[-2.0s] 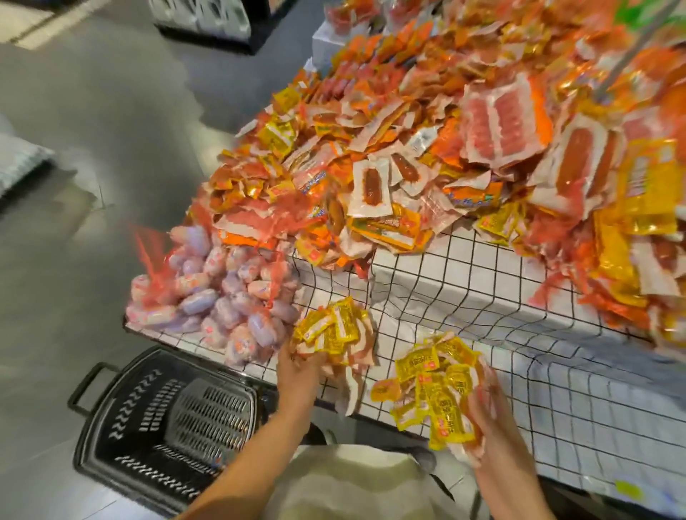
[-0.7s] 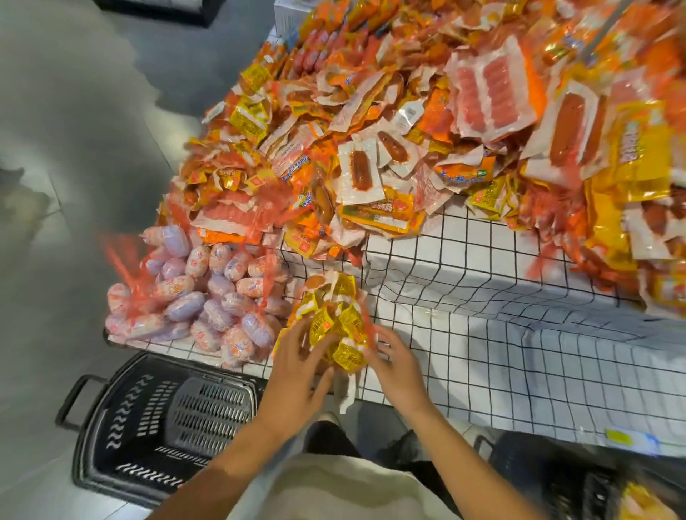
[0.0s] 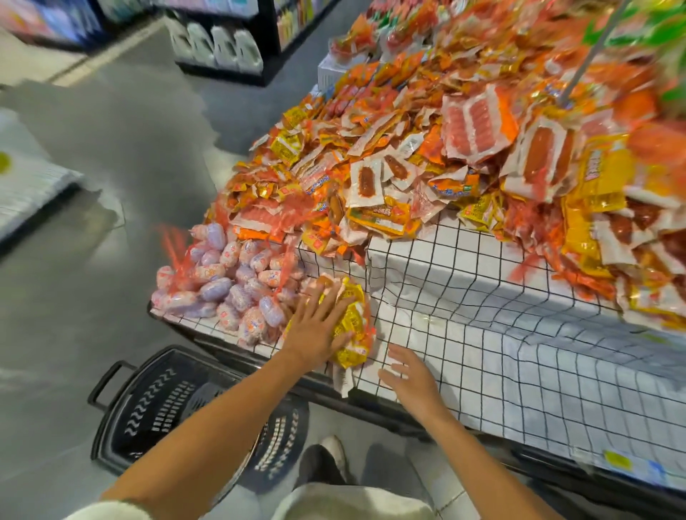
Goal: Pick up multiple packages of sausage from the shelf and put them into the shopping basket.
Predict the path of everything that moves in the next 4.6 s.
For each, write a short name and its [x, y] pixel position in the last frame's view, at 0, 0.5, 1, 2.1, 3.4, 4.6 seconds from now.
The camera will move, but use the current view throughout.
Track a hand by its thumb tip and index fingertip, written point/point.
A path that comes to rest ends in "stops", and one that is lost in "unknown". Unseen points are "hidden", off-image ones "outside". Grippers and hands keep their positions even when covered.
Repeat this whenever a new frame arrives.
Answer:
mesh bag of yellow sausage packets: [343, 322] [331, 315] stops
left hand: [352, 331]/[349, 297] [380, 375]/[382, 338] outside outside outside outside
right hand: [379, 372]/[387, 349] [466, 417]/[473, 379] outside outside outside outside

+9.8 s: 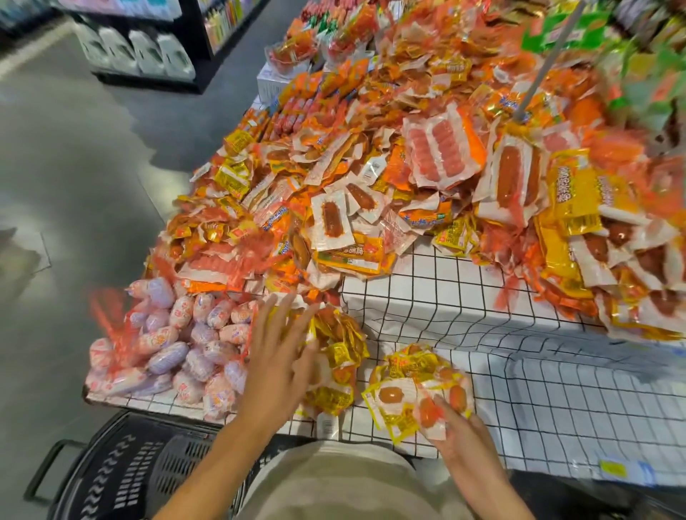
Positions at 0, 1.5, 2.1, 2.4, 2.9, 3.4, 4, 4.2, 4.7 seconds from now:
mesh bag of yellow sausage packets: [419, 395] [389, 383] [389, 383] [389, 383] hidden hidden hidden hidden hidden
left hand: [314, 341]/[316, 305] [345, 429]/[350, 386] outside outside outside outside outside outside outside
right hand: [432, 403]/[431, 392] [448, 492]/[464, 452] outside outside outside outside outside outside outside

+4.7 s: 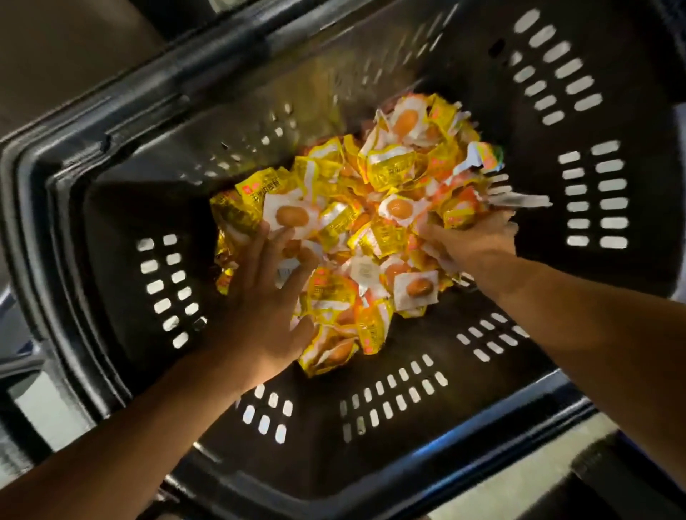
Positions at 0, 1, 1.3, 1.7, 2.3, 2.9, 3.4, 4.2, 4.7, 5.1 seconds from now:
mesh bag of yellow sausage packets: [279, 223] [305, 295] [266, 276] [284, 244] [290, 233] [134, 326] hidden hidden hidden hidden
mesh bag of yellow sausage packets: [423, 163] [423, 163] [423, 163] [423, 163] [434, 162] [539, 243] hidden hidden hidden hidden
left hand: [309, 321]/[314, 261] [348, 261]/[366, 275] [283, 263]/[278, 238] [306, 220]/[294, 201] [310, 222]/[304, 201] unknown
right hand: [419, 223]/[496, 209] [320, 386]/[333, 307] [390, 362]/[389, 270] [422, 164]/[425, 186] [441, 168]/[440, 175] [590, 286]/[571, 215] unknown

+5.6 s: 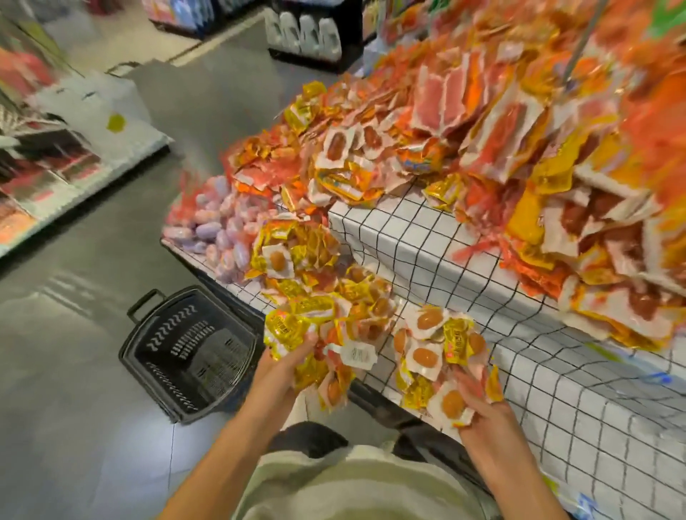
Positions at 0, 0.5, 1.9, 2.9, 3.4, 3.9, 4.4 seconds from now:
mesh bag of yellow sausage packets: [313, 345] [357, 292] [324, 316] hidden hidden hidden hidden
mesh bag of yellow sausage packets: [444, 362] [464, 390] [361, 292] [358, 295] [364, 303] [364, 303] hidden
left hand: [314, 339]/[314, 322] [355, 275]/[359, 284] [312, 296]/[305, 269] [345, 307]/[364, 258] [321, 347]/[343, 320] outside outside
right hand: [454, 385]/[445, 363] [461, 402]/[478, 376] [363, 297]/[373, 287] [352, 304]/[388, 271] [377, 407]/[407, 376] outside outside

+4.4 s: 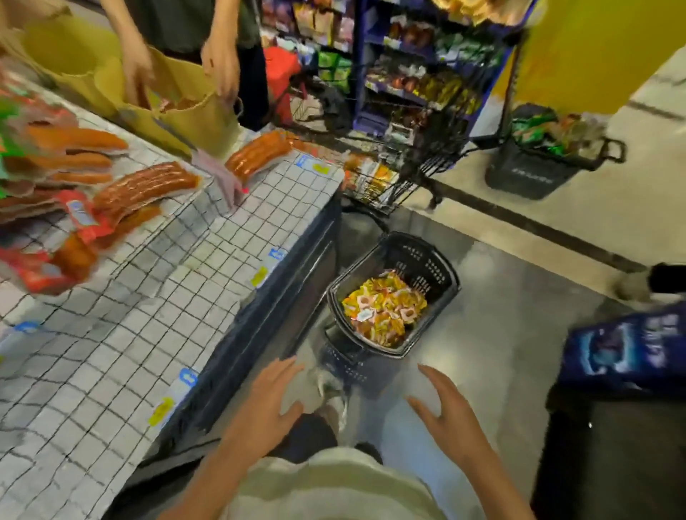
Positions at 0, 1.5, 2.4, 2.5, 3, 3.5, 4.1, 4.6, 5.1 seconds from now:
mesh bag of yellow sausage packets: [364, 307] [364, 307] [372, 301] [376, 298] [380, 305] [374, 307] [374, 310] [374, 309] [372, 285]
mesh bag of yellow sausage packets: [403, 311] [403, 311] [403, 311] [403, 311] [403, 311] [408, 309] [403, 318] [409, 312] [420, 288]
left hand: [303, 398]/[302, 361] [377, 319]/[373, 309] [376, 309]/[371, 305] [380, 295]/[368, 305] [388, 302]/[384, 305] [378, 309]/[368, 299] [376, 312]/[371, 301] [376, 313]/[367, 301] [381, 284]/[363, 280]
right hand: [412, 401]/[421, 371] [391, 318]/[390, 306] [379, 304]/[382, 301] [385, 301]/[388, 298] [387, 320]/[381, 305] [401, 296]/[415, 292] [403, 301]/[414, 291] [409, 297]/[412, 298] [428, 272]/[428, 266]

